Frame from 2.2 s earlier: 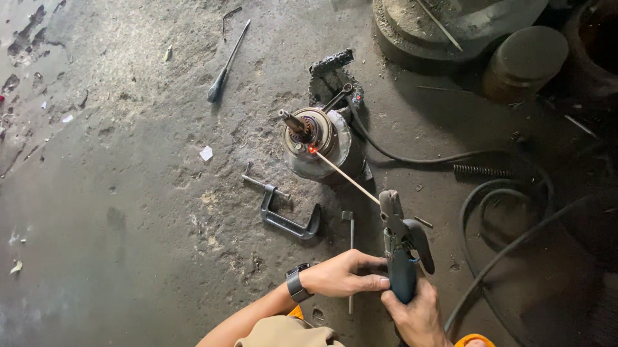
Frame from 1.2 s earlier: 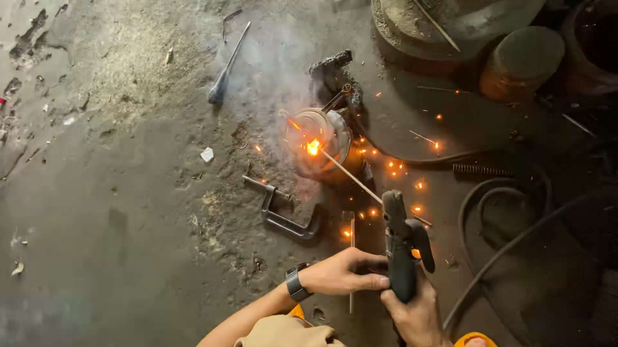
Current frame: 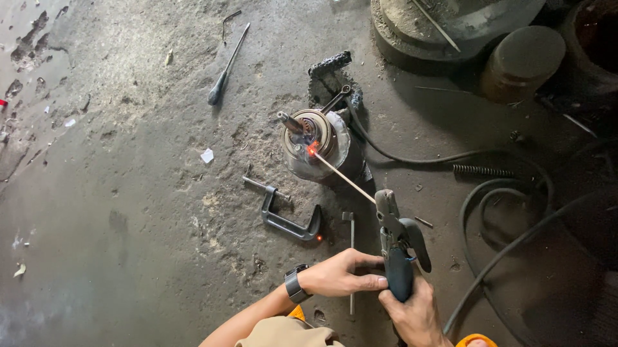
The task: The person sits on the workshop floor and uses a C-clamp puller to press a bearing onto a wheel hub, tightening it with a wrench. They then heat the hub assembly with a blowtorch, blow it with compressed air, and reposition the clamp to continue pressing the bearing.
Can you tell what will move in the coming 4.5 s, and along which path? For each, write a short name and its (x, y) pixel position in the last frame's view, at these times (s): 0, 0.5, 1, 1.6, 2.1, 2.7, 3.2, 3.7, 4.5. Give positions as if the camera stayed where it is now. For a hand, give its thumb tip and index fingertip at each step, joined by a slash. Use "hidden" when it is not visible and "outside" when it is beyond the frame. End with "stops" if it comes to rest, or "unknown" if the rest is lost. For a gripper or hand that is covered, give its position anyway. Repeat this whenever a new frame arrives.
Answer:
welding electrode holder with rod: (397, 251) (394, 253) (434, 254) (585, 182) (617, 209) (562, 200) stops
round hub assembly with bearing and geared shaft: (308, 134) (308, 134) (308, 134) (308, 134) (308, 134) (308, 134) (320, 128) (318, 140) (309, 137)
left hand: (384, 285)/(397, 269) (381, 284)/(399, 271) (381, 298)/(399, 276) (371, 295)/(394, 275) (367, 308)/(391, 286) (250, 196)/(257, 206) (292, 103)/(295, 102) (281, 128)/(286, 137) (288, 167)/(277, 110)
right hand: (385, 291)/(396, 283) (385, 292)/(390, 266) (401, 278)/(411, 270) (565, 217)/(552, 194) outside (537, 232)/(549, 225) (395, 276)/(397, 266) (347, 265)/(350, 255) (332, 265)/(327, 257)

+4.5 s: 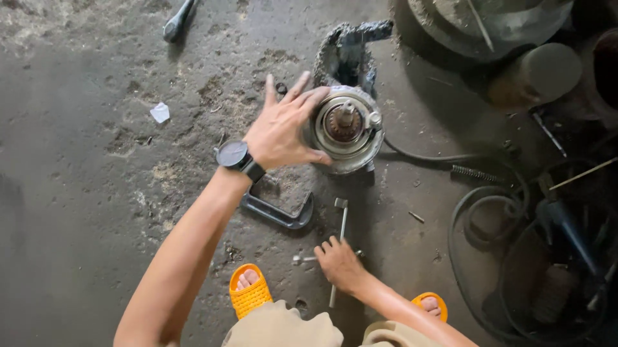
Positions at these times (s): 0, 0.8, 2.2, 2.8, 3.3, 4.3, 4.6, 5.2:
round hub assembly with bearing and geared shaft: (344, 124) (340, 125) (337, 127) (336, 127) (334, 127) (330, 131) stops
silver combination wrench: (326, 257) (441, 144) (425, 109) (436, 141) (422, 84) (418, 190) (416, 134) (383, 120)
left hand: (327, 165)/(325, 83) (341, 168)/(320, 93) (348, 168)/(319, 95) (348, 165)/(320, 94) (351, 166)/(323, 97) (347, 169)/(316, 101) (347, 175)/(320, 114) (353, 169)/(326, 113)
right hand: (328, 262)/(323, 254) (440, 139)/(436, 131) (410, 108)/(414, 105) (423, 140)/(413, 135) (398, 99)/(401, 88) (412, 191)/(405, 186) (413, 129)/(418, 122) (418, 133)/(417, 140)

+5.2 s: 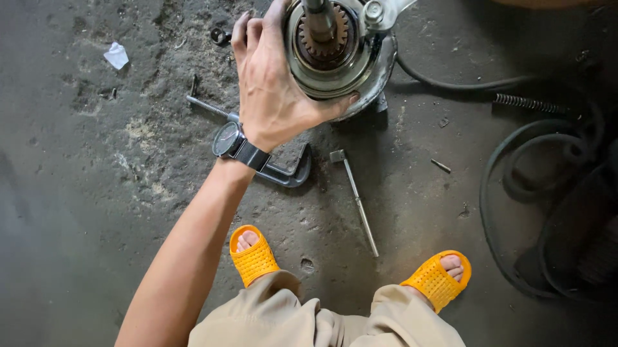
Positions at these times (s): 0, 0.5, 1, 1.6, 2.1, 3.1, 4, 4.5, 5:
round hub assembly with bearing and geared shaft: (326, 43) (324, 45) (313, 42) (300, 30) (294, 28) (295, 33) (302, 30) (305, 26) (283, 11)
silver combination wrench: (401, 5) (414, 100) (355, 132) (475, 10) outside (347, 124) (444, 163) (468, 41) outside
left hand: (349, 97)/outside (356, 104)/outside (353, 105)/outside (344, 102)/outside (341, 92)/outside (349, 101)/outside (338, 92)/outside (341, 95)/outside (334, 83)/outside
right hand: (463, 20)/(462, 36) (412, 98)/(399, 110) (368, 116)/(357, 114) (446, 9)/outside (448, 15)/outside (326, 135)/(321, 146) (442, 177)/(430, 167) (487, 25)/(481, 26) (525, 13)/(520, 8)

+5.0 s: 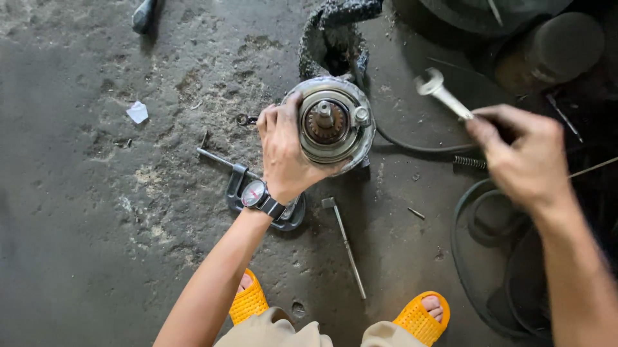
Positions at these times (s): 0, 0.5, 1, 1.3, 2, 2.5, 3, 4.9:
round hub assembly with bearing and geared shaft: (326, 123) (323, 127) (328, 129) (330, 129) (324, 48) (324, 48) (318, 25) hidden
silver combination wrench: (469, 118) (419, 183) (394, 168) (398, 190) (386, 187) (378, 185) (375, 170) hidden
left hand: (346, 159)/(297, 92) (345, 162)/(295, 93) (350, 163)/(298, 95) (350, 163)/(300, 95) (270, 204)/(269, 202) (287, 167)/(258, 120) (338, 93)/(287, 0) unknown
right hand: (469, 126)/(466, 122) (415, 195)/(413, 184) (397, 183)/(418, 160) (404, 205)/(407, 192) unknown

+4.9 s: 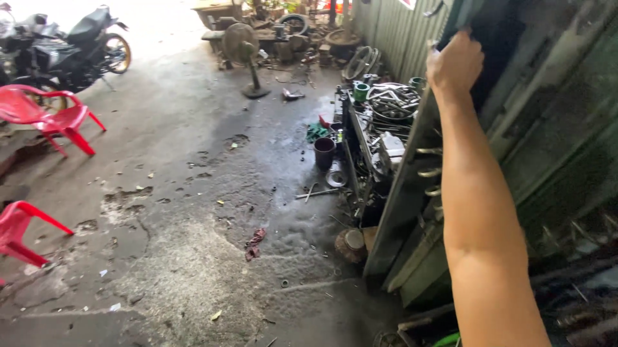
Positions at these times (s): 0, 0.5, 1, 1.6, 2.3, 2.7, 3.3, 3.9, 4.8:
green air blow gun with hose: (446, 34) (364, 179) outside outside outside outside outside outside outside
right hand: (431, 42)/(455, 41) (370, 201)/(364, 191) outside outside outside outside outside outside outside

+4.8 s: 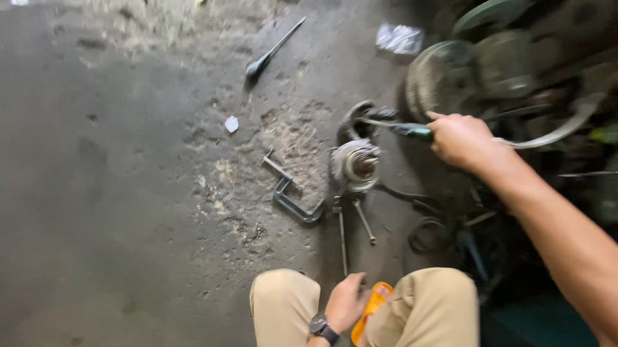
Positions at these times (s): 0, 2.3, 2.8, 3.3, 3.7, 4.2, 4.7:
round hub assembly with bearing and geared shaft: (361, 164) (361, 164) (361, 164) (361, 164) (386, 175) stops
silver combination wrench: (364, 221) (364, 221) (364, 221) (364, 221) (364, 221) (364, 221) (384, 234)
right hand: (437, 150)/(431, 134) (604, 40)/(606, 51) unknown

